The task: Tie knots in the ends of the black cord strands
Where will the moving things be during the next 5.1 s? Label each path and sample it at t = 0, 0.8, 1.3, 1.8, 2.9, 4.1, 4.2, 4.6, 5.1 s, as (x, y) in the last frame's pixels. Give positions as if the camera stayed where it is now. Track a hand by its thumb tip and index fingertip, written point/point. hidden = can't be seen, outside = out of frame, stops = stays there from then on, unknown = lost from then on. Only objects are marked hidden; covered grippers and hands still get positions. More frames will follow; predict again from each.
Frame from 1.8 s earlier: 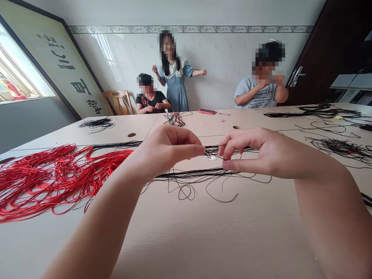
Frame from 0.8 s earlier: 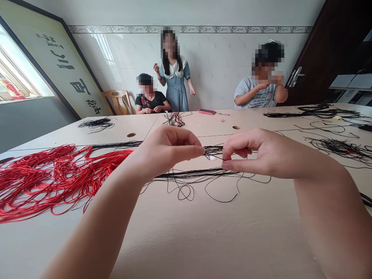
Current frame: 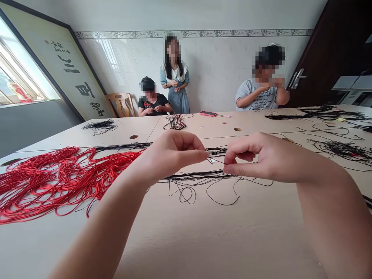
thin black cord strand: (212, 160) (213, 159) (214, 160) (214, 161) (214, 168) (203, 155) (202, 153) (194, 146) (193, 144)
left hand: (209, 155)/(202, 162) (213, 154)/(205, 163) (212, 153)/(203, 163) (213, 153)/(205, 165) (215, 165)/(206, 175) (202, 152)/(200, 159) (200, 150)/(197, 157) (191, 145)/(186, 151) (189, 144)/(183, 151)
right hand: (227, 174)/(230, 174) (228, 173)/(231, 174) (228, 172)/(230, 176) (229, 171)/(232, 172) (213, 132)/(212, 134) (196, 167)/(197, 169) (202, 167)/(203, 167) (247, 144)/(242, 150) (306, 112)/(297, 135)

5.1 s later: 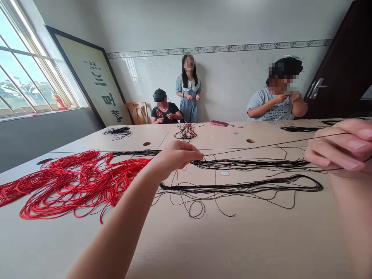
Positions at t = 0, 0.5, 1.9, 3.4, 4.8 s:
thin black cord strand: (208, 156) (206, 155) (213, 161) (215, 163) (213, 164)
left hand: (205, 156)/(199, 162) (203, 156)/(199, 161) (215, 156)/(204, 164) (215, 161)/(210, 167) (214, 161)/(206, 168)
right hand: (341, 131)/(329, 154) outside (208, 165)/(207, 177) (208, 172)/(206, 174) (232, 142)/(228, 162)

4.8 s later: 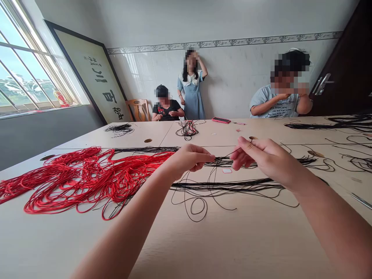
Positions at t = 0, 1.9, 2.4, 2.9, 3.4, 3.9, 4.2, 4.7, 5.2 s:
thin black cord strand: (216, 160) (211, 165) (224, 159) (230, 165) (232, 172) (219, 159) (219, 160) (218, 158) (218, 162)
left hand: (217, 158)/(208, 164) (207, 148)/(207, 150) (223, 152)/(222, 156) (235, 169)/(230, 174) (236, 172)/(232, 180) (223, 152)/(222, 159) (221, 155)/(219, 162) (219, 153)/(214, 159) (219, 157)/(218, 166)

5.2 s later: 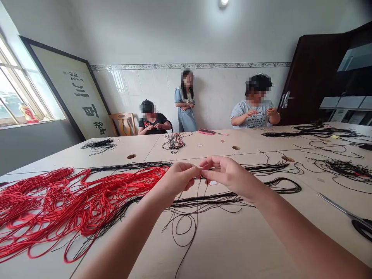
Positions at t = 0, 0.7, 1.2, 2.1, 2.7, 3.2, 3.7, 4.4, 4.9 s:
thin black cord strand: (200, 178) (199, 177) (199, 174) (199, 173) (201, 173) (203, 172) (201, 172) (202, 173) (206, 171)
left hand: (201, 172)/(201, 182) (202, 175)/(200, 184) (198, 171)/(198, 178) (200, 171)/(199, 176) (202, 170)/(200, 176) (203, 168)/(201, 176) (203, 165)/(200, 175) (202, 164)/(197, 174) (204, 167)/(202, 176)
right hand: (201, 171)/(200, 170) (202, 177)/(203, 178) (203, 173)/(202, 176) (205, 173)/(202, 173) (205, 174)/(200, 172) (206, 175)/(209, 176) (202, 173)/(203, 182) (207, 172)/(213, 173) (211, 170)/(209, 172)

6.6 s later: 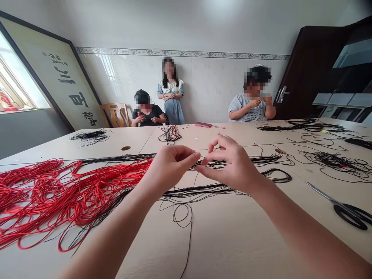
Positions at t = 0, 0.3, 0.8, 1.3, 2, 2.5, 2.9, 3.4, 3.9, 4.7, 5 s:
thin black cord strand: (199, 162) (200, 162) (202, 163) (205, 164) (202, 164) (203, 165) (204, 165) (206, 167) (205, 167) (202, 162) (202, 164)
left hand: (203, 155)/(198, 164) (203, 157)/(199, 166) (203, 159)/(198, 170) (201, 157)/(195, 171) (196, 163)/(197, 170) (202, 165)/(200, 174) (203, 168)/(199, 177) (209, 166)/(204, 176) (203, 168)/(202, 176) (200, 161)/(199, 168) (201, 160)/(199, 168)
right hand: (199, 168)/(204, 167) (204, 164)/(201, 167) (207, 168)/(206, 173) (214, 165)/(212, 167) (212, 168)/(209, 169) (211, 171)/(210, 170) (212, 171)/(212, 174) (211, 169)/(211, 174) (211, 171)/(210, 172) (210, 164)/(216, 157) (201, 170)/(202, 170)

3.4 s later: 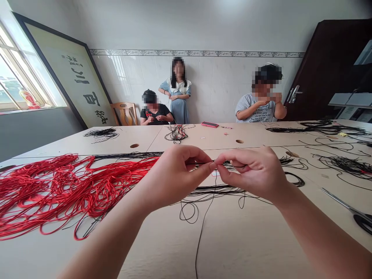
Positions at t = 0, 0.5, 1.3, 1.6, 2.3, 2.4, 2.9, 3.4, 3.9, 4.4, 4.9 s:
thin black cord strand: (216, 166) (214, 166) (211, 161) (211, 163) (211, 160) (213, 163) (214, 165) (216, 165) (216, 162) (207, 161) (207, 163)
left hand: (219, 165)/(214, 175) (213, 166)/(212, 175) (210, 160)/(209, 166) (211, 159)/(209, 167) (211, 157)/(207, 166) (211, 160)/(208, 169) (212, 165)/(208, 174) (212, 169)/(210, 174) (209, 167)/(208, 174) (207, 155)/(207, 167) (204, 161)/(204, 175)
right hand: (220, 168)/(220, 173) (220, 170)/(220, 171) (220, 163)/(227, 156) (211, 169)/(211, 169) (215, 159)/(220, 168) (215, 153)/(219, 166) (212, 155)/(237, 166) (216, 159)/(247, 169) (220, 157)/(247, 165) (209, 171)/(204, 171) (215, 170)/(206, 176)

